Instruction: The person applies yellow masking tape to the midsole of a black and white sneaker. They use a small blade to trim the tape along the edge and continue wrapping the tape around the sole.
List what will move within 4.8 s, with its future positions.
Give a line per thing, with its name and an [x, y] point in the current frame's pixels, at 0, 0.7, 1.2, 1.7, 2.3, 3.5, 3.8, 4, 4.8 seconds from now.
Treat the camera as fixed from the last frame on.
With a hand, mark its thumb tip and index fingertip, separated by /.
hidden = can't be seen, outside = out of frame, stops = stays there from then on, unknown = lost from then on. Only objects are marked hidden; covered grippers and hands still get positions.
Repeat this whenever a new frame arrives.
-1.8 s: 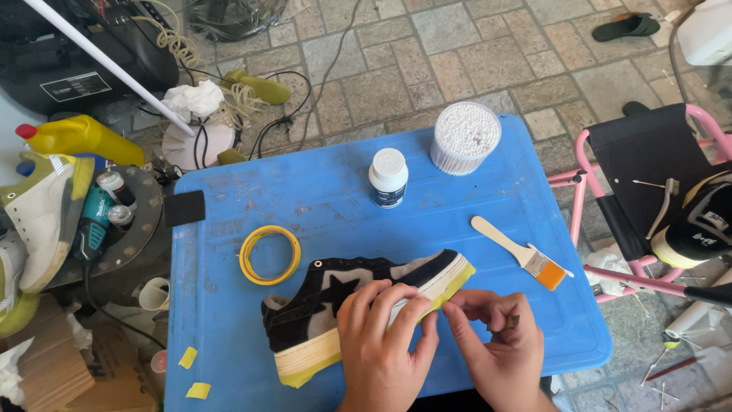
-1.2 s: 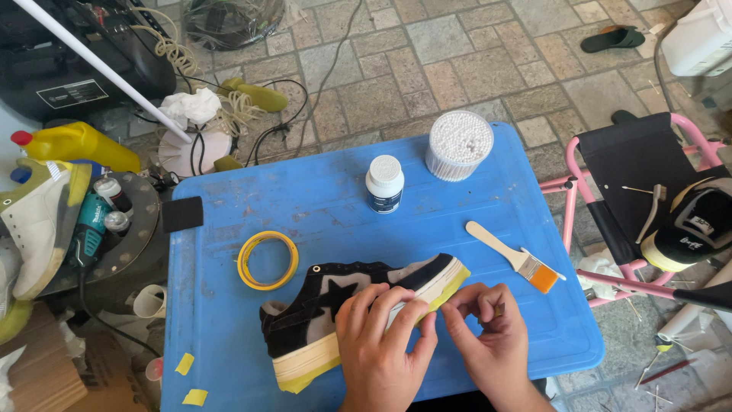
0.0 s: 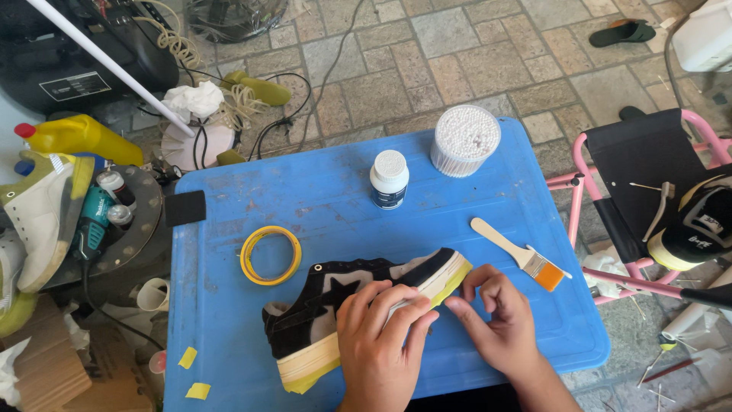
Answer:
black and white sneaker with star and yellow tape: [355, 314] [353, 317] [354, 315] [354, 310] [354, 308] [340, 286] [336, 298] [350, 273] [351, 268]
wooden-handled brush with orange bristles: [520, 255] [520, 255] [520, 255] [520, 255] [520, 255] [528, 258] [518, 254] [465, 265] [446, 266]
left hand: [436, 313]/[423, 303] [429, 330]/[404, 325] [408, 356]/[396, 329] [398, 367]/[392, 341] [381, 357]/[368, 335] [335, 288]/[313, 269] [331, 285]/[324, 262] [346, 269]/[319, 256] [341, 280]/[321, 240]
right hand: [446, 303]/[487, 307] [434, 312]/[489, 312] [440, 313]/[492, 311] [434, 313]/[481, 313] [409, 326]/[464, 309] [513, 258]/[511, 237] [500, 251]/[502, 227] [448, 271]/[441, 241] [430, 271]/[418, 244]

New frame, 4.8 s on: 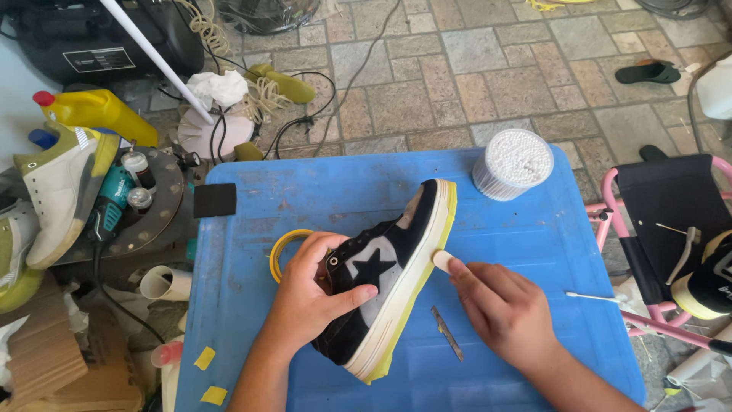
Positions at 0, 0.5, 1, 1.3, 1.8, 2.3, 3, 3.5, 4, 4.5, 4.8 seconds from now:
wooden-handled brush with orange bristles: [483, 287] [463, 320] [465, 313] [458, 326] [462, 310] [472, 289] [446, 331] [458, 324] [440, 378] [469, 309] [470, 292]
right hand: [462, 290]/[455, 262] [444, 322]/[435, 294] [445, 316]/[438, 286] [439, 327]/[430, 301] [444, 314]/[435, 285] [455, 293]/[446, 280] [424, 333]/[416, 302] [437, 321]/[434, 298] [415, 371]/[412, 344] [443, 301]/[441, 282] [448, 288]/[445, 264]

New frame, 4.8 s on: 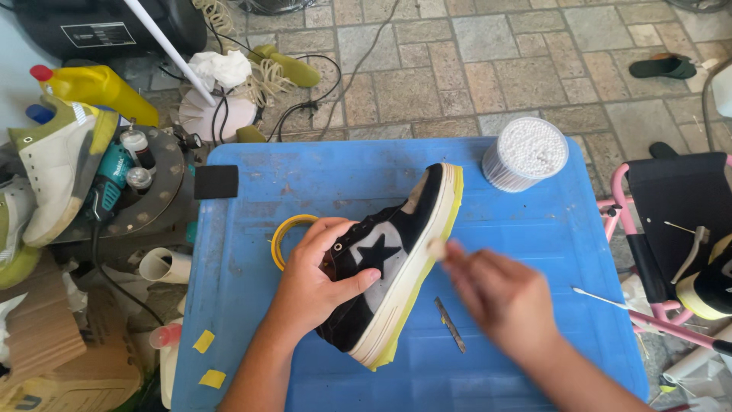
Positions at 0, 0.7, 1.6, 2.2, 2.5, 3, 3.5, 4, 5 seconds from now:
black and white sneaker with star and yellow tape: [390, 265] [388, 260] [387, 254] [409, 242] [427, 233] [426, 232] [425, 233] [426, 232] [460, 250]
wooden-handled brush with orange bristles: [475, 278] [435, 353] [467, 327] [511, 330] [503, 327] [498, 344] [493, 347] [488, 353] [532, 316]
left hand: [377, 274]/[363, 229] [376, 268]/[359, 224] [379, 304]/[320, 236] [433, 288]/[407, 257] [452, 279]/[429, 251] [449, 271]/[426, 255] [448, 269]/[424, 254] [450, 267]/[425, 254] [512, 315]/[518, 259]
right hand: [452, 273]/[450, 249] [411, 349]/[403, 324] [441, 324]/[438, 302] [486, 317]/[492, 300] [473, 317]/[478, 295] [466, 331]/[473, 316] [463, 332]/[475, 322] [456, 338]/[468, 331] [513, 299]/[520, 283]

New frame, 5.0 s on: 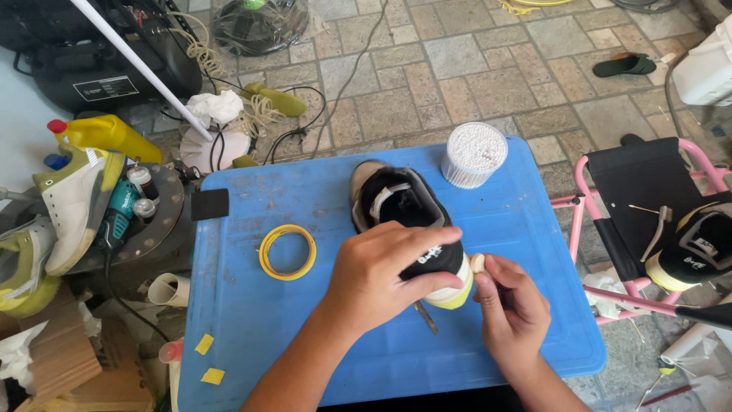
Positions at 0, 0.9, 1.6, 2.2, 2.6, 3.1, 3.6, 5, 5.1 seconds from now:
black and white sneaker with star and yellow tape: [409, 231] [354, 271] [352, 272] [344, 266] [354, 251] [348, 255] [347, 250] stops
wooden-handled brush with orange bristles: [499, 293] [465, 299] [437, 348] [470, 303] [476, 301] [471, 293] [472, 315] [476, 298] [472, 297]
left hand: [460, 284]/[454, 233] [455, 238]/[433, 212] [453, 230]/[429, 205] [449, 233]/[424, 219] [438, 272]/[411, 217] [421, 290]/[413, 226] [415, 297]/[407, 230] [362, 288]/[371, 219] [366, 285]/[371, 214]
right hand: [481, 280]/[486, 264] [462, 284]/[455, 272] [429, 315]/[454, 277] [435, 295]/[444, 254] [447, 275]/[447, 246] [438, 283]/[439, 252] [447, 293]/[451, 258] [452, 273]/[452, 258] [466, 262]/[457, 257]

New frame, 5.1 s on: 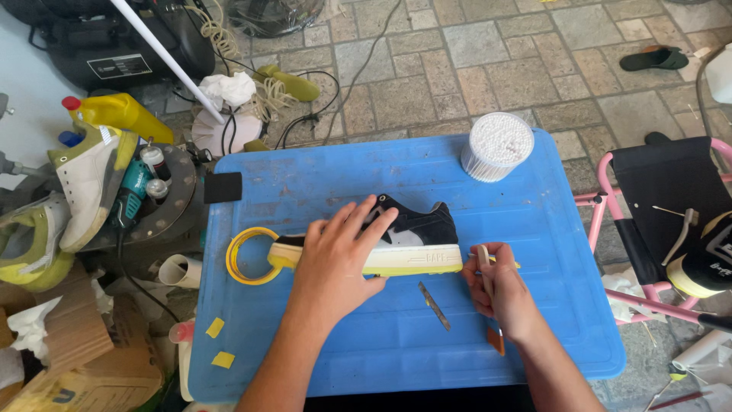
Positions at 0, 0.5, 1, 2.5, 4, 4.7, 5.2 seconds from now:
black and white sneaker with star and yellow tape: [366, 243] [364, 244] [363, 245] [368, 235] [360, 230] [361, 228] [366, 227]
wooden-handled brush with orange bristles: [489, 298] [483, 288] [463, 281] [448, 272] [368, 305] [365, 304] [434, 276]
left hand: [383, 280]/[392, 209] [407, 274]/[378, 208] [407, 264]/[375, 215] [383, 289]/[365, 217] [340, 284]/[330, 238] [343, 283]/[331, 236] [357, 283]/[331, 242]
right hand: [485, 262]/[475, 256] [468, 263]/[462, 249] [441, 266]/[449, 244] [429, 263]/[430, 246] [352, 305]/[346, 282] [349, 306]/[343, 281] [398, 275]/[409, 253]

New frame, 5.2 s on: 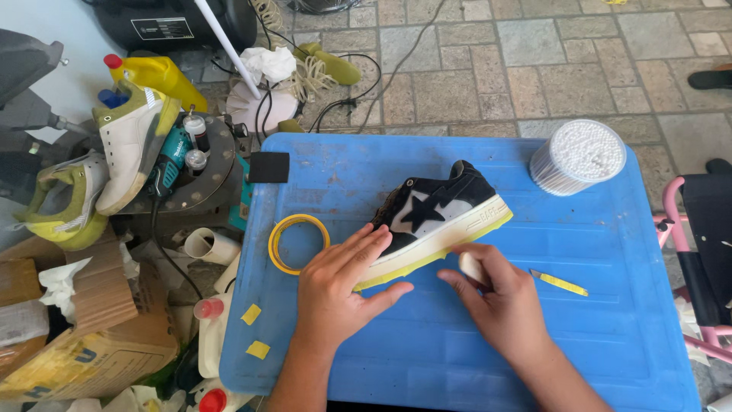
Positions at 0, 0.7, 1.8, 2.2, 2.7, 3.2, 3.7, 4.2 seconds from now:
black and white sneaker with star and yellow tape: [420, 224] [417, 222] [409, 226] [414, 225] [430, 236] [452, 244] [458, 233] [459, 223]
wooden-handled brush with orange bristles: [485, 284] [477, 273] [450, 275] [454, 272] [536, 238] [534, 266] [563, 308] [565, 313]
left hand: [407, 282]/[387, 236] [411, 280]/[383, 233] [368, 299]/[352, 246] [372, 309]/[355, 250] [400, 320]/[375, 271] [463, 324]/[436, 295] [489, 344]/[464, 287] [487, 268]/[514, 253]
right hand: [445, 278]/[460, 257] [436, 258]/[449, 247] [395, 276]/[436, 256] [403, 281]/[446, 246] [527, 234]/[543, 210] [508, 261]/[500, 231] [522, 323]/[512, 287] [513, 329]/[509, 298]

